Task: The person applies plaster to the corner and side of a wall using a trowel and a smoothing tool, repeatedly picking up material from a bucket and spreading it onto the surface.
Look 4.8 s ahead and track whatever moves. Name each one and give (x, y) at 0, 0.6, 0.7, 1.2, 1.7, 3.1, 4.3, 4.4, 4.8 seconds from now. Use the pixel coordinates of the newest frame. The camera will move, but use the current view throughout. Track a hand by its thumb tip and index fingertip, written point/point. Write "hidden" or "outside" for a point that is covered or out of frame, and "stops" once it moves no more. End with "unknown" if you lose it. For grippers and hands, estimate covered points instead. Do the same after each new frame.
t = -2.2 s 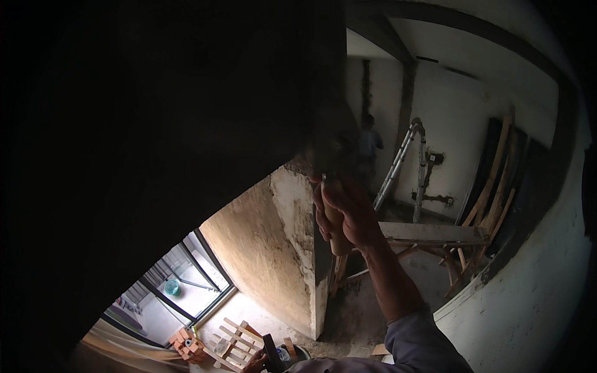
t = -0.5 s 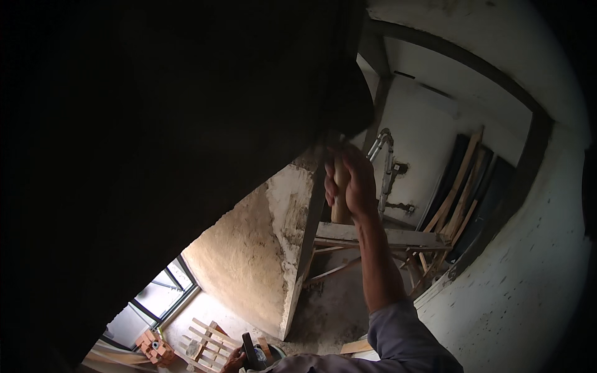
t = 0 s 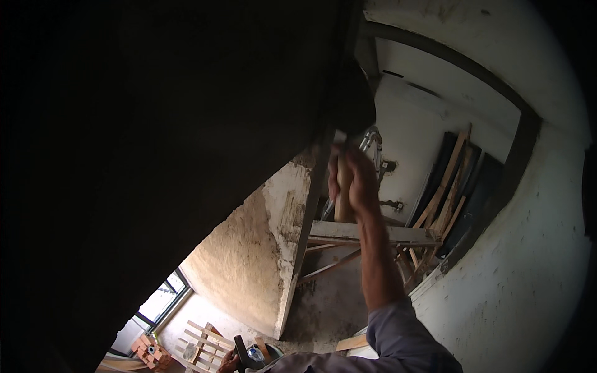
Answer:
pointed trowel with wooden handle: (347, 121) (336, 171) (340, 164) (351, 104) (356, 98) (332, 248) (342, 266) (346, 251) (340, 175)
rectangular plastering float: hidden hidden hidden hidden hidden (253, 303) (282, 263) (284, 265) (270, 286)
right hand: (350, 147)/(330, 147) (343, 197)/(331, 197) (348, 180)/(335, 181) (355, 121)/(344, 130) (364, 122)/(354, 135) (366, 264)/(350, 273) (361, 283)/(360, 267) (359, 271)/(360, 255) (342, 210)/(334, 199)

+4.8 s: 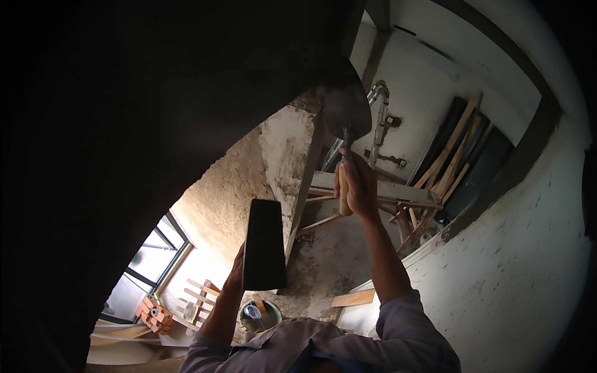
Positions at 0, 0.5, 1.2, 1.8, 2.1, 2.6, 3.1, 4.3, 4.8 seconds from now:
pointed trowel with wooden handle: (347, 123) (343, 131) (358, 98) (356, 85) (368, 78) (344, 97) (314, 214) (340, 241) (348, 156)
rectangular plastering float: (265, 245) (254, 263) (252, 267) (253, 269) (256, 269) (259, 271) (262, 254) (271, 222) (275, 238)
left hand: (254, 243)/(266, 231) (245, 266)/(252, 255) (253, 276)/(254, 263) (250, 275)/(254, 263) (246, 271)/(257, 262) (247, 276)/(255, 264) (266, 264)/(270, 253) (265, 238)/(270, 216) (263, 236)/(275, 221)
right hand: (347, 163)/(339, 150) (336, 163)/(329, 157) (344, 133)/(339, 133) (349, 117)/(342, 122) (356, 107)/(351, 109) (335, 135)/(336, 132) (346, 235)/(328, 238) (357, 263)/(358, 245) (351, 197)/(346, 185)

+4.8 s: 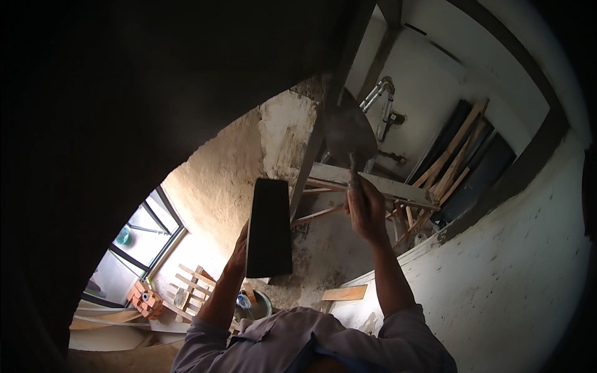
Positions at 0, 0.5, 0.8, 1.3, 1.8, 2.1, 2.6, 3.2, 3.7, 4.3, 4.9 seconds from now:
pointed trowel with wooden handle: (352, 149) (341, 119) (351, 142) (346, 118) (346, 102) (340, 137) (346, 113) (375, 90) (358, 101) (370, 64) (334, 139)
rectangular plastering float: (270, 228) (250, 249) (246, 253) (249, 252) (249, 255) (252, 257) (251, 259) (253, 259) (249, 262) (245, 265) (235, 273)
left hand: (258, 225)/(271, 211) (246, 251)/(249, 236) (239, 254)/(243, 240) (240, 252)/(248, 240) (239, 254)/(249, 243) (241, 257)/(252, 245) (243, 259)/(251, 248) (243, 257)/(252, 251) (237, 260)/(246, 252) (237, 264)/(248, 255) (229, 274)/(234, 266)
right hand: (352, 192)/(348, 179) (336, 157)/(331, 146) (343, 178)/(338, 169) (339, 153)/(334, 146) (339, 140)/(334, 138) (335, 169)/(330, 168) (341, 150)/(338, 155) (360, 125)/(355, 131) (352, 137)/(351, 137) (372, 88)/(363, 109) (329, 178)/(331, 171)

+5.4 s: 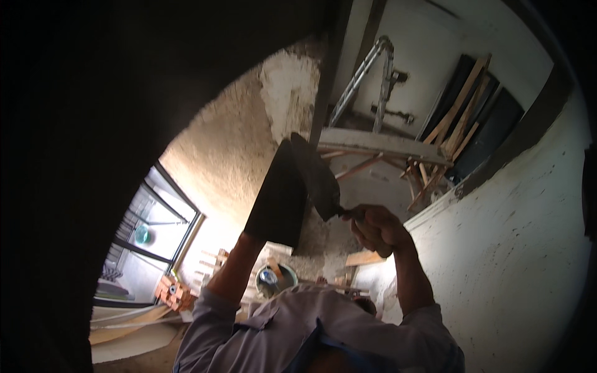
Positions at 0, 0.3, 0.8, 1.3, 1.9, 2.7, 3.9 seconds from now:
pointed trowel with wooden handle: (323, 191) (352, 201) (372, 181) (368, 60) (378, 55) (364, 66) (385, 325)
rectangular plastering float: (280, 198) (292, 173) (301, 169) (282, 203) (272, 219) (259, 242) (293, 282)
left hand: (285, 202)/(291, 187) (289, 184)/(299, 170) (291, 178)/(299, 161) (269, 200)/(275, 184) (262, 218)/(269, 205) (243, 238)/(251, 227) (291, 283)/(294, 279)
right hand: (372, 211)/(348, 218) (391, 223)/(374, 226) (388, 204)/(394, 190) (388, 100)/(379, 102) (394, 97)/(390, 97) (381, 101)/(381, 103) (374, 341)/(380, 340)

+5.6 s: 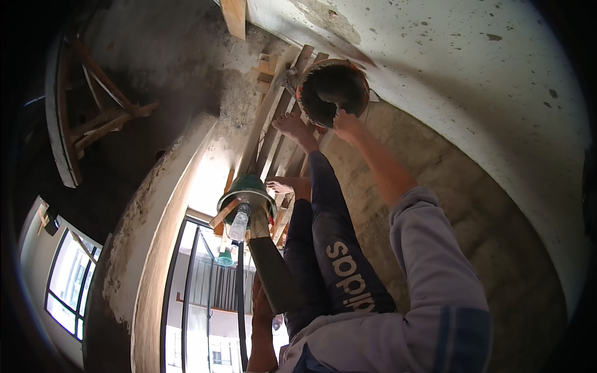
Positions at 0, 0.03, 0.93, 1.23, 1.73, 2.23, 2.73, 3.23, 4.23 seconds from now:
pointed trowel with wooden handle: (334, 95) (334, 96) (317, 102) (310, 106) (337, 101) (347, 87) (343, 109) (334, 99) (320, 104)
right hand: (334, 123)/(339, 122) (336, 126)/(342, 124) (332, 118)/(334, 110) (323, 121)/(326, 117) (351, 129)/(353, 121) (346, 102)/(347, 110) (353, 129)/(360, 121) (355, 117)/(353, 108) (316, 131)/(325, 120)

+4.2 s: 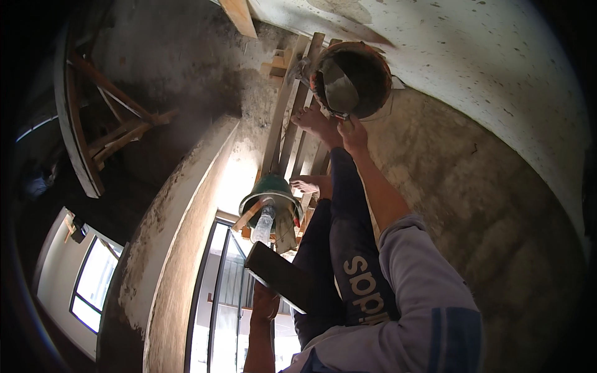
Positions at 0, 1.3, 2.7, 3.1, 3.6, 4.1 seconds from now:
rectangular plastering float: (282, 277) (227, 320) hidden hidden hidden hidden
left hand: (279, 288)/(268, 265) (233, 330)/(219, 315) unknown

